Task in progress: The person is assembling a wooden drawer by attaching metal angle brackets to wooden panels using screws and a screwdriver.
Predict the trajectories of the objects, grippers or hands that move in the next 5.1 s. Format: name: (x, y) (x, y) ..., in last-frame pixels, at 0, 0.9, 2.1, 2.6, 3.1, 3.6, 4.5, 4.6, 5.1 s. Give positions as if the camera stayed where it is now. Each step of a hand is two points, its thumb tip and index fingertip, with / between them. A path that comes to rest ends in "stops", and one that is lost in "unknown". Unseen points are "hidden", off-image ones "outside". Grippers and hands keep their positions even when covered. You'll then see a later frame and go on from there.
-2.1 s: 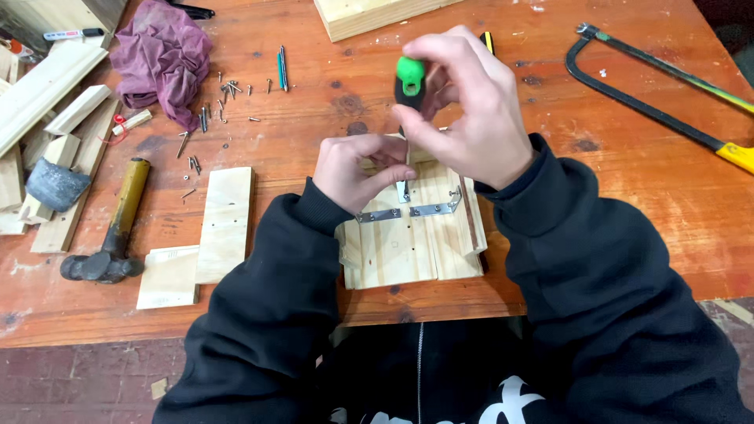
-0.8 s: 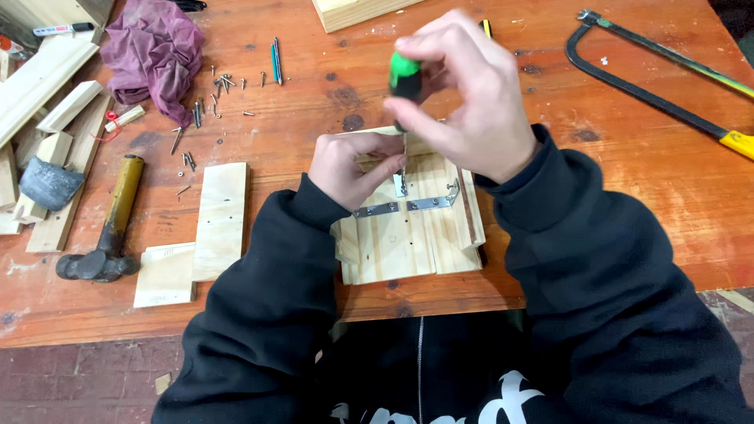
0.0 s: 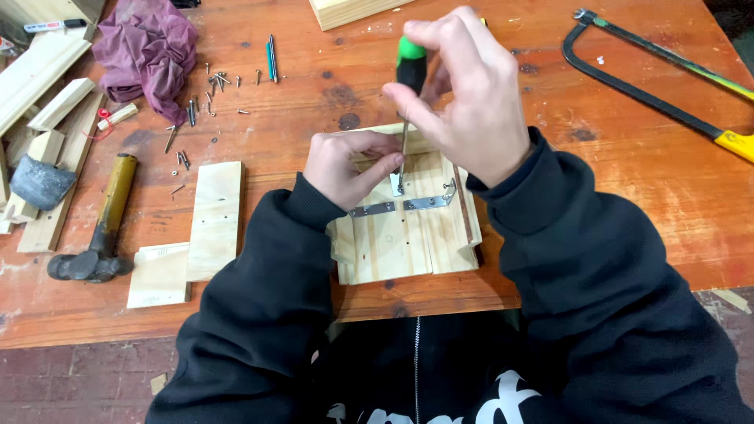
green and black screwdriver: (408, 106) (411, 103) (409, 96) (393, 111) (385, 115) (388, 116) (397, 103) (400, 99) (452, 91)
right hand: (390, 84)/(410, 38) (392, 84)/(409, 37) (402, 81)/(412, 27) (384, 99)/(391, 39) (379, 116)/(376, 51) (382, 112)/(380, 45) (389, 100)/(397, 31) (388, 93)/(404, 25) (448, 63)/outside

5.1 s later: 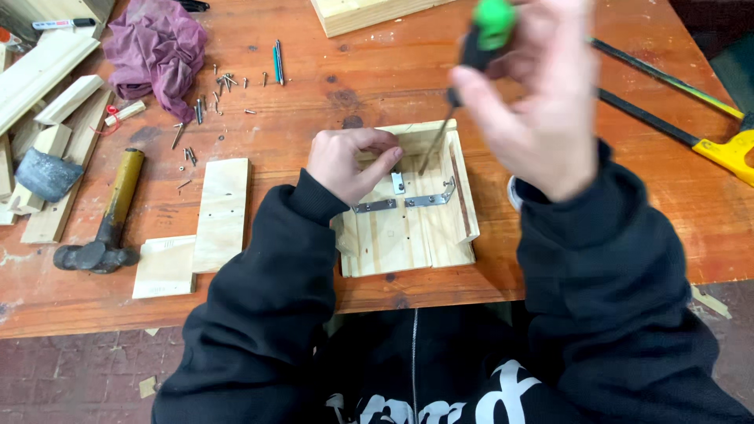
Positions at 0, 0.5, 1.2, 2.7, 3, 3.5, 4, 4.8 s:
green and black screwdriver: (459, 90) (564, 182) (492, 216) (477, 231) stops
small metal screw: hidden hidden hidden (522, 207) (473, 192) (393, 170) stops
left hand: (398, 149)/(395, 146) (447, 261)/(440, 249) (460, 262)/(444, 236) (452, 258)/(442, 232) (451, 260)/(437, 233) (444, 260)/(430, 232) stops
right hand: (456, 66)/(500, 3) (574, 205)/(639, 214) (484, 240)/(507, 239) (524, 208)/(533, 192) (471, 193)/(469, 188) (403, 167)/(401, 169) (404, 162)/(404, 169) (403, 152)/(408, 151)

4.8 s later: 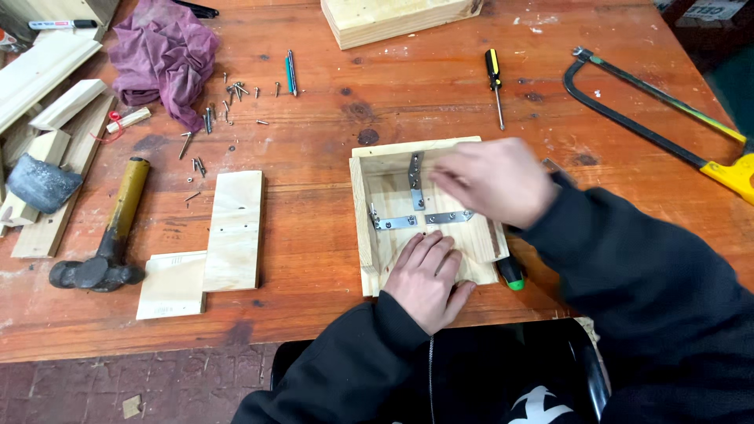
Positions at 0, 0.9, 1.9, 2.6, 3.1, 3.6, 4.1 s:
green and black screwdriver: (504, 259) (532, 224) (477, 106) (453, 119) (472, 118) (454, 114) (454, 115)
left hand: (472, 283)/(459, 255) (475, 283)/(463, 256) (479, 282)/(465, 254) (478, 284)/(466, 255) (469, 250)/(461, 217) (464, 144)/(452, 117) (445, 120)/(443, 81)
right hand: (435, 172)/(441, 171) (547, 259)/(554, 237) (512, 68)/(497, 26) (454, 96)/(466, 59) (462, 91)/(490, 59) (446, 101)/(476, 52) (467, 92)/(475, 52)

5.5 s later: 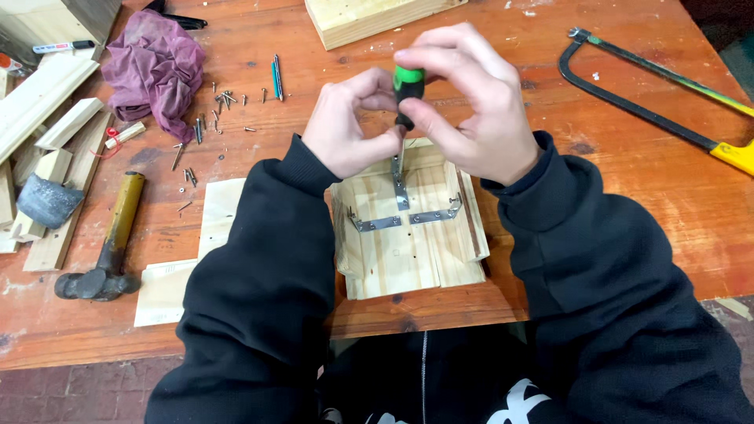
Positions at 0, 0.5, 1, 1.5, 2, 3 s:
green and black screwdriver: (405, 120) (403, 118) (404, 119) (403, 118) (401, 116) (519, 216)
left hand: (399, 130)/(403, 101) (399, 127)/(413, 110) (416, 125)/(411, 104) (412, 123)/(412, 79) (403, 123)/(410, 82) (412, 292)/(425, 267)
right hand: (404, 96)/(399, 58) (397, 100)/(402, 42) (394, 101)/(411, 54) (396, 101)/(415, 55) (400, 108)/(407, 57) (524, 240)/(545, 251)

